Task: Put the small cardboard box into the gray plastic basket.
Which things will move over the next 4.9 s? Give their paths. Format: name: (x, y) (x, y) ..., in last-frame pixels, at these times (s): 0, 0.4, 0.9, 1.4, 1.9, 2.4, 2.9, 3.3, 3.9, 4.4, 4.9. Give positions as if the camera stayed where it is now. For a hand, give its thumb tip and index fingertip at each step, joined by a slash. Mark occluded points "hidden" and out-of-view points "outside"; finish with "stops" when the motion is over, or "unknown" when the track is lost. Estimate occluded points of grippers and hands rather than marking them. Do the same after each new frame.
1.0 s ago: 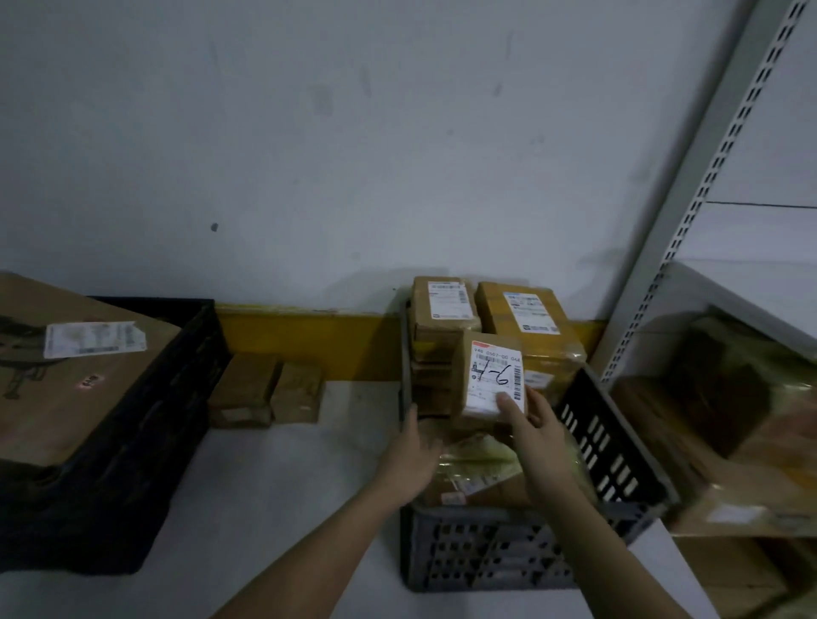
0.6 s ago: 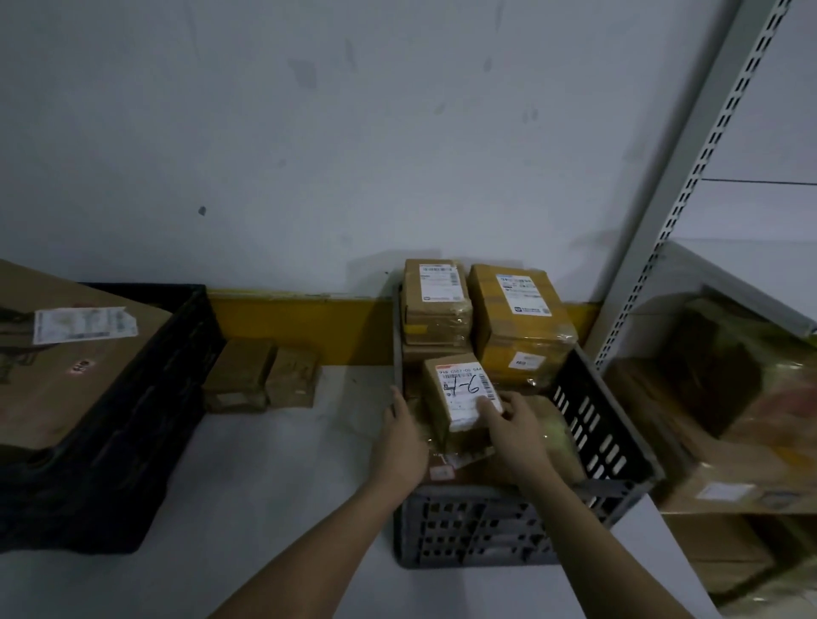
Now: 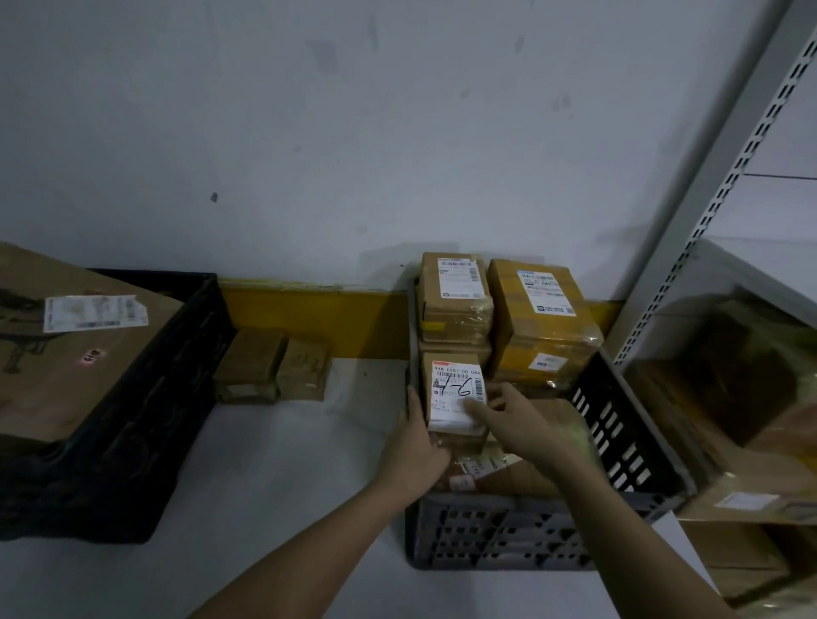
small taped box with pale label and red sticker: (304, 369) (304, 369) (300, 359) (309, 371) (314, 353) (319, 346) (359, 335) (458, 318) (526, 426) stops
left hand: (463, 440)/(420, 378) (320, 354)/(296, 339) (299, 368)/(297, 355) (300, 375)/(293, 357) (294, 362)/(287, 327) (306, 328)/(280, 283) (335, 331)/(318, 303) (388, 313)/(402, 308) (430, 395)/(417, 383) (387, 366)/(379, 359) (250, 361)/(230, 356)
right hand: (464, 396)/(479, 393) (377, 305)/(371, 307) (304, 361)/(318, 361) (310, 370)/(316, 366) (330, 340)/(333, 337) (360, 283)/(345, 307) (386, 334)/(398, 304) (493, 322)/(494, 311) (555, 416)/(553, 406) (527, 352)/(521, 348) (294, 347)/(291, 356)

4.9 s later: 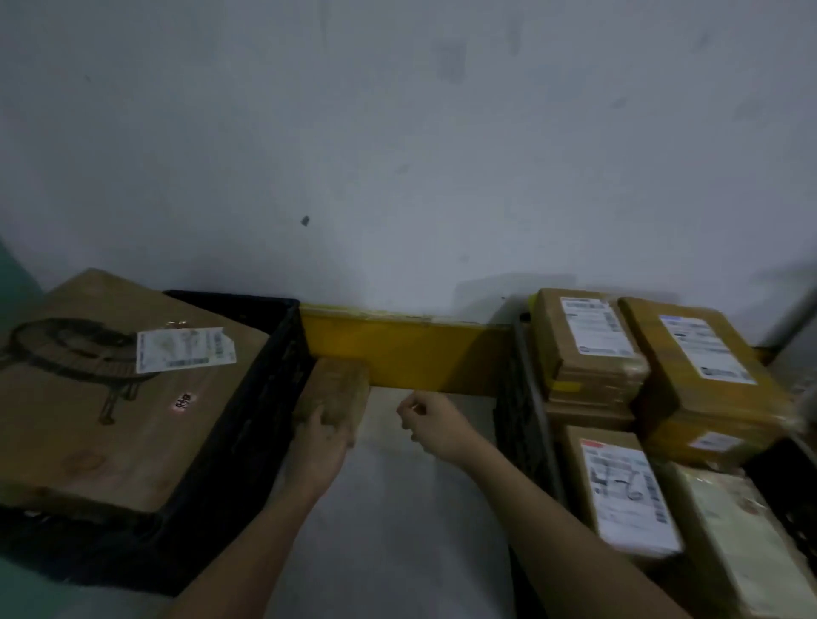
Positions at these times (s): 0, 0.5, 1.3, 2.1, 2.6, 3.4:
wider taped cardboard box with pale label: (333, 394) (333, 394) (381, 345) (489, 336) outside outside
left hand: (348, 414)/(322, 402) (322, 412)/(288, 405) (374, 363)/(361, 358) (487, 374)/(458, 332) (771, 575)/(694, 458) outside/(740, 526)
right hand: (402, 404)/(397, 414) (343, 407)/(360, 406) (365, 398)/(375, 368) (543, 381)/(556, 345) outside outside

